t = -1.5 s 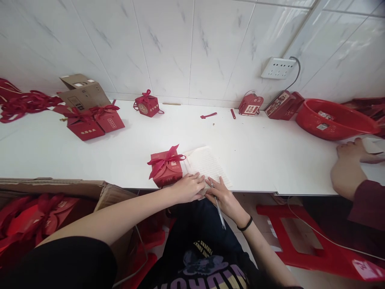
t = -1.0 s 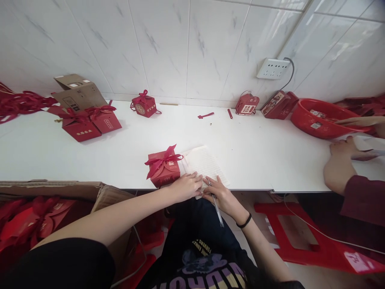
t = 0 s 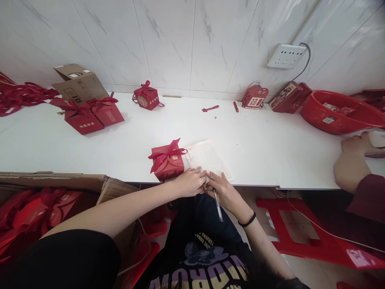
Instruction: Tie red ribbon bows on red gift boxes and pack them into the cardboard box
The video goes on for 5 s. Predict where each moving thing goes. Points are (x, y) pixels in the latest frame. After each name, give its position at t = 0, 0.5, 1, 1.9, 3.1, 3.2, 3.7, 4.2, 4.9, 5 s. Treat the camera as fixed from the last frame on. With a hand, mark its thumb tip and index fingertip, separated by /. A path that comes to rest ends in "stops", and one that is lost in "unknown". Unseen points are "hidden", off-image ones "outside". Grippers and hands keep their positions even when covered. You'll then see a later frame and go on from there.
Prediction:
clear pen with black ends: (218, 204) (220, 203) (219, 204) (216, 205) (224, 152) stops
left hand: (204, 188)/(204, 183) (204, 185)/(204, 182) (205, 185)/(204, 182) (202, 195)/(205, 181) (166, 156)/(165, 155) (166, 156)/(165, 156) (167, 156)/(168, 157) (168, 157)/(169, 159) stops
right hand: (208, 190)/(207, 190) (209, 187)/(206, 189) (209, 185)/(205, 186) (208, 186)/(204, 188) (187, 154)/(187, 150) (182, 152)/(182, 152) (179, 148)/(180, 147) (180, 138)/(180, 144) (184, 161)/(187, 160) (185, 163)/(188, 162)

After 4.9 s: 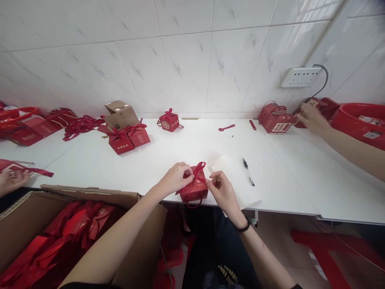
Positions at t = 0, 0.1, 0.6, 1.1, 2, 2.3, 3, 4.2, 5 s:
red gift box with ribbon bow: (194, 185) (193, 185) (194, 185) (196, 179) (196, 181) (195, 180) (196, 185) (203, 184) (203, 185)
right hand: (207, 180)/(210, 179) (208, 182)/(211, 181) (209, 190)/(211, 186) (182, 192)/(182, 190) (180, 195)/(177, 199) (182, 198)/(181, 201) (210, 182)/(213, 183) (208, 169)/(217, 179) (210, 168)/(216, 178)

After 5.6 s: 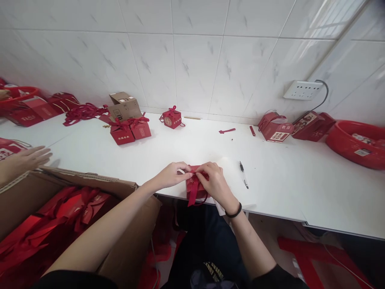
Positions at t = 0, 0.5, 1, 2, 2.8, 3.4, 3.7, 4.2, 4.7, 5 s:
left hand: (194, 174)/(193, 177) (193, 177)/(192, 180) (192, 180)/(194, 181) (193, 177)/(196, 176) (191, 171)/(189, 173) (190, 170)/(191, 172) (191, 174)/(188, 174) stops
right hand: (198, 173)/(195, 175) (200, 176)/(197, 179) (199, 171)/(199, 177) (199, 168)/(199, 176) (198, 169)/(198, 174) (198, 169)/(197, 173) (201, 166)/(201, 167) (205, 169)/(212, 181) (208, 171)/(211, 179) (211, 171)/(213, 180)

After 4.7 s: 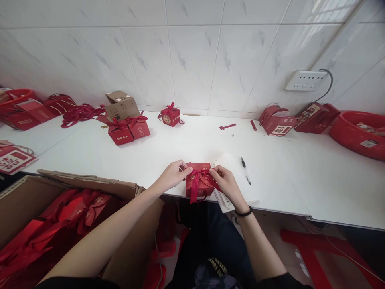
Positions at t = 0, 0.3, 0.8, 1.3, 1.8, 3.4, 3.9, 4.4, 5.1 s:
red gift box with ribbon bow: (200, 180) (202, 179) (205, 180) (205, 182) (211, 183) (87, 208) (56, 258) (52, 244) hidden
clear pen with black ends: (246, 171) (246, 171) (246, 171) (246, 171) (244, 169) hidden (237, 175) (236, 175) (239, 184)
white lined notebook: (232, 181) (232, 181) (232, 181) (232, 181) (232, 181) (232, 181) (232, 181) (232, 181) (223, 192)
left hand: (194, 168)/(187, 173) (192, 168)/(187, 171) (191, 172)/(190, 173) (204, 176)/(201, 165) (213, 199)/(209, 170) (24, 217)/(52, 191) (61, 266)/(40, 242) (73, 243)/(60, 236) (208, 196)/(218, 188)
right hand: (210, 168)/(212, 177) (212, 168)/(215, 178) (215, 168)/(216, 176) (249, 165)/(250, 169) (244, 171)/(243, 167) unknown

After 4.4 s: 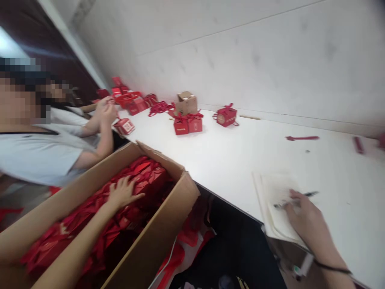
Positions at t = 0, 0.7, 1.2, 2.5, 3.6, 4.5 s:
clear pen with black ends: (296, 200) (298, 209) (281, 176) (280, 178) (296, 177) (273, 206)
white lined notebook: (281, 206) (269, 211) (268, 211) (268, 211) (268, 211) (261, 192)
left hand: (142, 188)/(137, 181) (248, 206)/(263, 204) (252, 207)/(263, 207) (256, 211)/(261, 204) (255, 211)/(259, 205) (244, 178)/(246, 172)
right hand: (287, 202)/(287, 194) (283, 199)/(284, 202) (262, 167)/(267, 174) (263, 176)/(273, 183) (276, 171)/(287, 181) (265, 198)/(263, 191)

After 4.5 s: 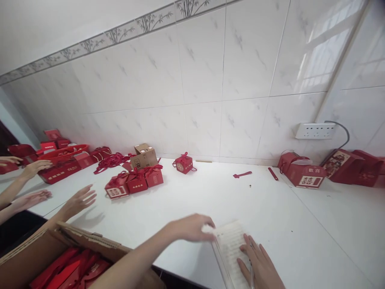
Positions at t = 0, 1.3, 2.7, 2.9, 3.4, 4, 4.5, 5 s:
red gift box with ribbon bow: (153, 176) (193, 171) (219, 250) stops
clear pen with black ends: (251, 271) hidden (283, 253) stops
white lined notebook: (235, 255) (262, 263) stops
left hand: (214, 241)/(215, 229) (193, 172)/(190, 161) (218, 242)/(220, 241) (218, 245)/(220, 243) (221, 238)/(217, 241) (220, 236)/(218, 240) (218, 240)/(218, 244) (220, 240)/(217, 244)

